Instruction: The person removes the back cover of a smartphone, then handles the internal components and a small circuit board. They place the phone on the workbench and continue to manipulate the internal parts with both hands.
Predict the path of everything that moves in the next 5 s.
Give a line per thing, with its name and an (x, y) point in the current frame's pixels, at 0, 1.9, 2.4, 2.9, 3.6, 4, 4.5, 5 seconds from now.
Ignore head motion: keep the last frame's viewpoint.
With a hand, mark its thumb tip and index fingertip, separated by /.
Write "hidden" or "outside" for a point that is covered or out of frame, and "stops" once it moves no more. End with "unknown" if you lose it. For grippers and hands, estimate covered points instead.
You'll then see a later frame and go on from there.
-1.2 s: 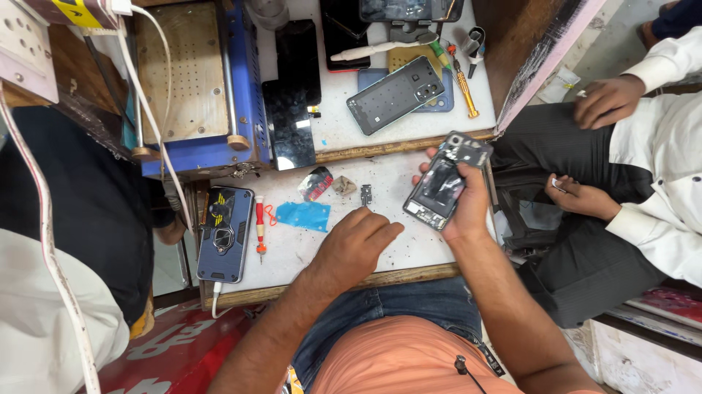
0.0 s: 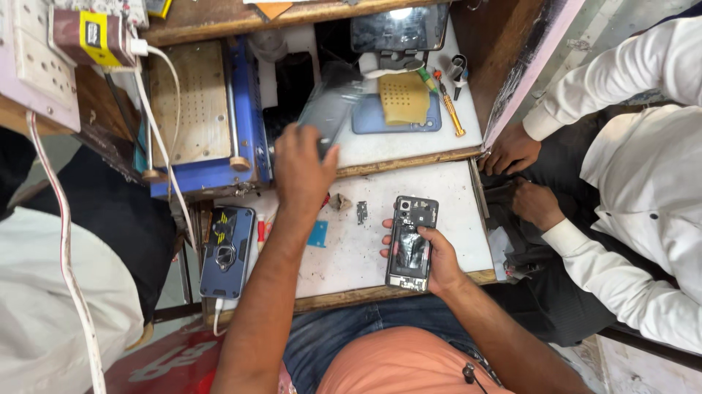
opened black smartphone: (411, 243) (455, 233) (488, 226) (480, 223) (474, 227) stops
black phone back cover: (328, 107) (295, 109) stops
white packet with yellow print: hidden hidden (332, 229) (400, 245) (357, 214) (347, 199) (341, 214) (344, 233)
left hand: (340, 149)/(317, 131) (280, 12)/(267, 15) (311, 215)/(312, 206) (373, 227)/(381, 222) (344, 201)/(361, 194) (330, 192)/(341, 187) (326, 207)/(335, 200) (327, 220)/(336, 217)
right hand: (419, 227)/(392, 217) (466, 220)/(444, 197) (506, 216)/(485, 188) (500, 213)/(480, 187) (489, 216)/(466, 196) stops

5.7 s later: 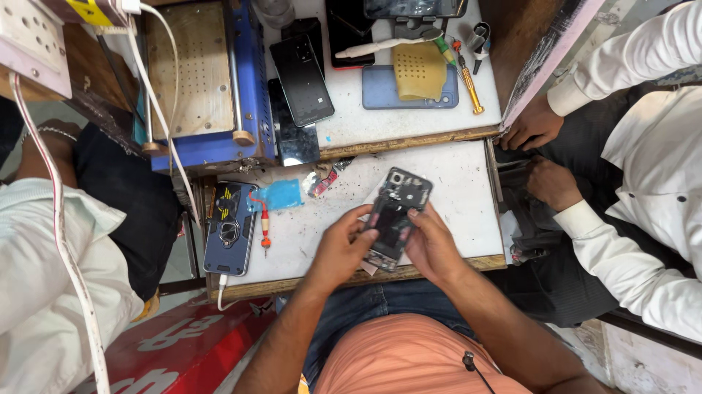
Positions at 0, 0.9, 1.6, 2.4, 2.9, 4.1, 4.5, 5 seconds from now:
small circuit board: (342, 164) hidden (367, 218) (376, 222) (364, 257) (332, 233) (346, 234) (346, 237)
left hand: (379, 233)/(376, 206) (349, 173)/(337, 170) (361, 222)/(358, 219) (351, 223)/(352, 203) (359, 262)/(354, 246) (322, 236)/(323, 228) (307, 230)/(301, 222) (330, 244)/(324, 230)
right hand: (414, 212)/(402, 186) (423, 226)/(418, 206) (384, 222)/(380, 215) (384, 214)/(379, 222) (372, 255)/(367, 251) (408, 242)/(403, 229) (355, 237)/(356, 242) (355, 240)/(359, 243)

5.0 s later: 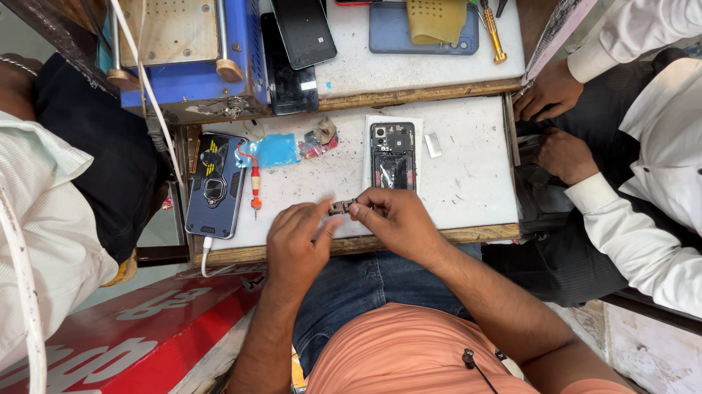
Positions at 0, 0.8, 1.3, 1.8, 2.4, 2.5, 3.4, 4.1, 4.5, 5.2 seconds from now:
small circuit board: (343, 207) (352, 221) (318, 202) (397, 235) (400, 214) (404, 216) (396, 218) stops
left hand: (326, 214)/(321, 199) (351, 232)/(345, 210) (319, 212)/(311, 193) (394, 248)/(391, 229) (392, 224)/(389, 207) (396, 226)/(394, 207) (372, 229)/(380, 213) (381, 232)/(381, 216) (380, 231)/(379, 216) (383, 227)/(380, 218)
right hand: (353, 211)/(357, 215) (364, 220)/(368, 229) (471, 184)/(469, 187) (413, 241)/(406, 229) (421, 227)/(421, 198) (416, 230)/(415, 201) (413, 230)/(414, 210) (410, 229)/(412, 209) (409, 229)/(407, 209) (409, 223)/(407, 215)

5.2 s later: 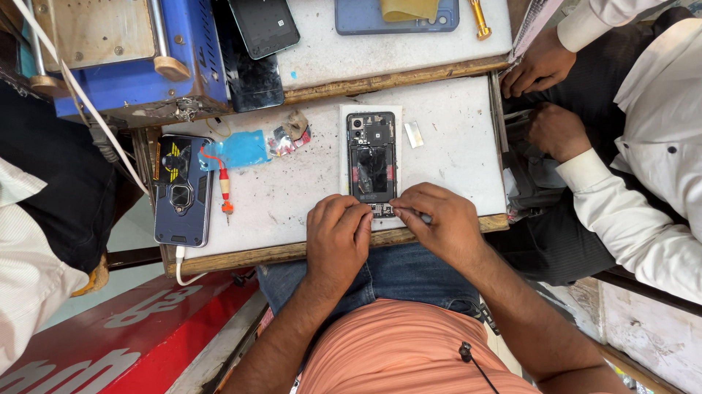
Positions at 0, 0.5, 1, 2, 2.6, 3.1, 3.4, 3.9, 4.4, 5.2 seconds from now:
left hand: (370, 216)/(366, 207) (371, 219)/(367, 210) (370, 217)/(367, 199) (372, 212)/(373, 198) (370, 218)/(370, 204) (371, 218)/(370, 202) (379, 215)/(374, 195) (385, 212)/(382, 198) stops
right hand: (397, 211)/(395, 202) (393, 220)/(394, 206) (393, 214)/(395, 198) (589, 152)/(626, 129) (403, 229)/(400, 203) (401, 228)/(398, 204) (405, 224)/(404, 198) (404, 225)/(401, 198) (404, 226)/(401, 199) (397, 224)/(397, 202)

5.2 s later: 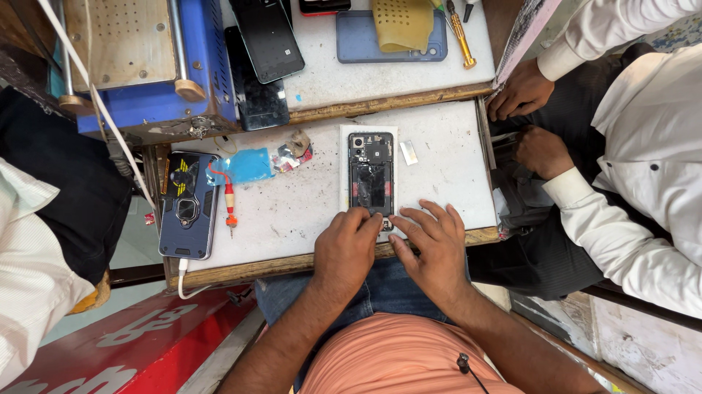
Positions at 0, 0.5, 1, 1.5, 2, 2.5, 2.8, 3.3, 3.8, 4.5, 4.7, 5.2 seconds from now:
left hand: (379, 228)/(378, 216) (368, 240)/(370, 223) (369, 244)/(371, 222) (371, 249)/(371, 223) (373, 251)/(369, 223) (374, 251)/(369, 223) (372, 253)/(368, 224) (376, 252)/(369, 227) (375, 254)/(368, 227) stops
right hand: (393, 241)/(393, 219) (392, 237)/(389, 221) (388, 235)/(386, 216) (388, 236)/(387, 215) (389, 233)/(390, 214) (387, 232)/(387, 214) (387, 232)/(386, 214) (389, 238)/(383, 217) (397, 228)/(388, 219) (397, 223)/(392, 217) (395, 221)/(391, 214) (390, 230)/(390, 219)

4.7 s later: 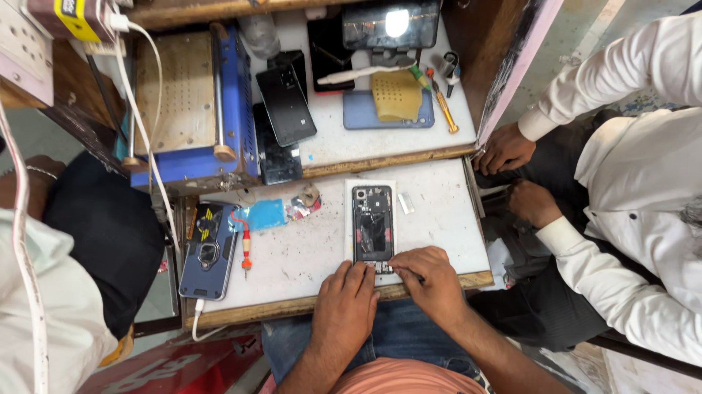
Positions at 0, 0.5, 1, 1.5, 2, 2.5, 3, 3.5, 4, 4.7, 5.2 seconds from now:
left hand: (377, 296)/(371, 267) (377, 300)/(371, 271) (379, 298)/(374, 269) (375, 300)/(370, 273) (377, 303)/(371, 276) (381, 284)/(377, 266) (379, 279)/(374, 265) (375, 278)/(375, 270) (376, 293)/(377, 272) (380, 300)/(375, 276) (375, 296)/(373, 272)
right hand: (398, 270)/(393, 263) (393, 279)/(393, 268) (395, 275)/(394, 267) (398, 277)/(395, 266) (401, 291)/(397, 271) (399, 283)/(398, 266) (397, 277)/(398, 268) (395, 285)/(393, 271) (394, 284)/(393, 269) (396, 286)/(393, 269) (388, 301)/(383, 273)

